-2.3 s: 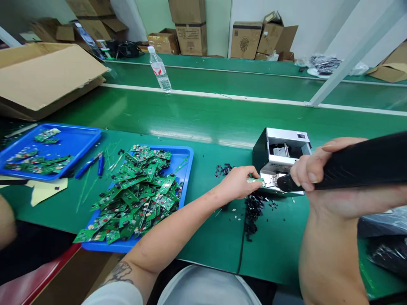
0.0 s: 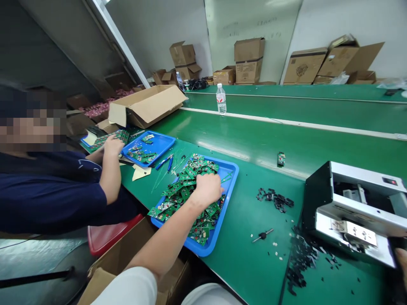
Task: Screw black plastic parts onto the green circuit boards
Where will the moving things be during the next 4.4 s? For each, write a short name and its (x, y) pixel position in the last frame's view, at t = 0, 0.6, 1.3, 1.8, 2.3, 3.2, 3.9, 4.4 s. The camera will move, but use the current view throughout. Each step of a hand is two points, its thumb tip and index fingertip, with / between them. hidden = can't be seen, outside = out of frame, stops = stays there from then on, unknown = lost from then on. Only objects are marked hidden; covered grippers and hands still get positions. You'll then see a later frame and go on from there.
green circuit board: hidden (242, 182) (257, 192) (255, 191) (265, 211) (273, 224) (273, 219) (275, 224)
small black plastic part: hidden hidden hidden hidden (276, 209) (286, 224) (283, 218) (286, 225)
left hand: (225, 188)/(218, 183) (244, 188)/(244, 179) (260, 194)/(263, 194) (257, 192)/(257, 191) (267, 214)/(269, 212) (274, 222)/(279, 223) (275, 217)/(278, 218) (274, 223)/(284, 220)

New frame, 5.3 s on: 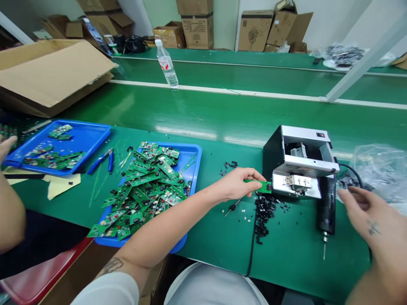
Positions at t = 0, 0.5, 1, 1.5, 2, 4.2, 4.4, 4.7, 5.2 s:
black electric screwdriver: (327, 206) (387, 211) outside (402, 181) hidden hidden hidden hidden hidden
green circuit board: (261, 186) (267, 183) stops
left hand: (262, 185)/(263, 185) (271, 182)/(268, 181) (270, 182)/(266, 182) (273, 185)/(269, 184) stops
right hand: (329, 193)/(341, 197) (375, 200)/(368, 188) unknown

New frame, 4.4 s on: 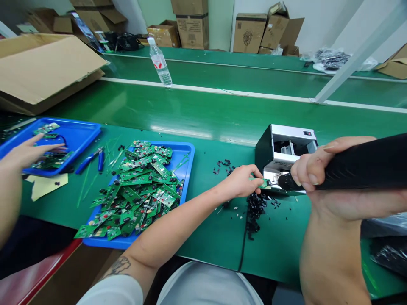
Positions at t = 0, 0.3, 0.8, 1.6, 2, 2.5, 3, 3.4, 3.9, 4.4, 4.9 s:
black electric screwdriver: (353, 168) (347, 169) (351, 173) (363, 181) (340, 190) (318, 200) stops
green circuit board: (261, 182) (260, 182) (260, 181) (249, 189) (243, 199) (245, 201) (249, 200) (253, 212) (254, 215) (256, 217) (257, 211)
small black plastic part: hidden hidden hidden hidden hidden hidden (268, 205) (262, 210) (263, 215) (265, 214) (265, 212)
left hand: (264, 182)/(261, 182) (264, 182)/(262, 182) (264, 182)/(262, 182) (247, 187)/(255, 188) (247, 196)/(244, 192) (257, 200)/(252, 196) (258, 204)/(260, 201) (259, 210)/(256, 211) (262, 212)/(259, 214) (265, 214)/(260, 215) (262, 208)/(260, 211)
right hand: outside/(323, 148) outside/(318, 153) outside/(309, 163) (401, 172)/(342, 166) unknown

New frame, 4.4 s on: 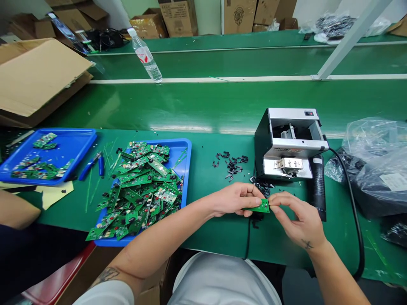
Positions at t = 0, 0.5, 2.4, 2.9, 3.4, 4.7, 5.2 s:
black electric screwdriver: (319, 188) (319, 188) hidden (388, 151) (359, 132) (385, 150) (377, 148)
green circuit board: (259, 206) (262, 200) (264, 169) (261, 171) stops
left hand: (267, 203)/(263, 204) (264, 197)/(263, 200) (263, 166)/(259, 168) stops
right hand: (274, 209)/(272, 209) (272, 201)/(268, 199) unknown

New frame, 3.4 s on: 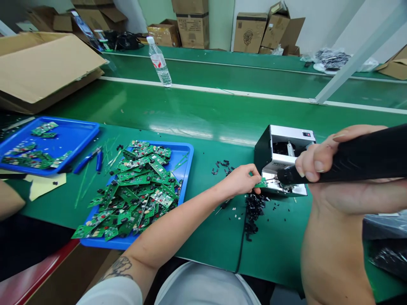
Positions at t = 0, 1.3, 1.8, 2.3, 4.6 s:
black electric screwdriver: (350, 159) (371, 176) (365, 174) (356, 171) (304, 209)
green circuit board: (259, 182) (262, 183) (262, 184) (260, 183) (222, 133)
left hand: (261, 180)/(258, 181) (260, 179)/(258, 181) (262, 179)/(259, 181) (261, 179)/(259, 181) (164, 165)/(167, 165)

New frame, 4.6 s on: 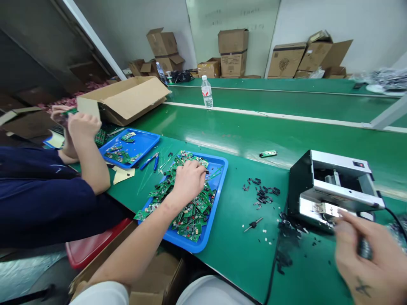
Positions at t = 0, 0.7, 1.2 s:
green circuit board: hidden (237, 183) (243, 189)
left hand: (205, 173)/(206, 174) (244, 176)/(240, 179) (249, 187)/(249, 193)

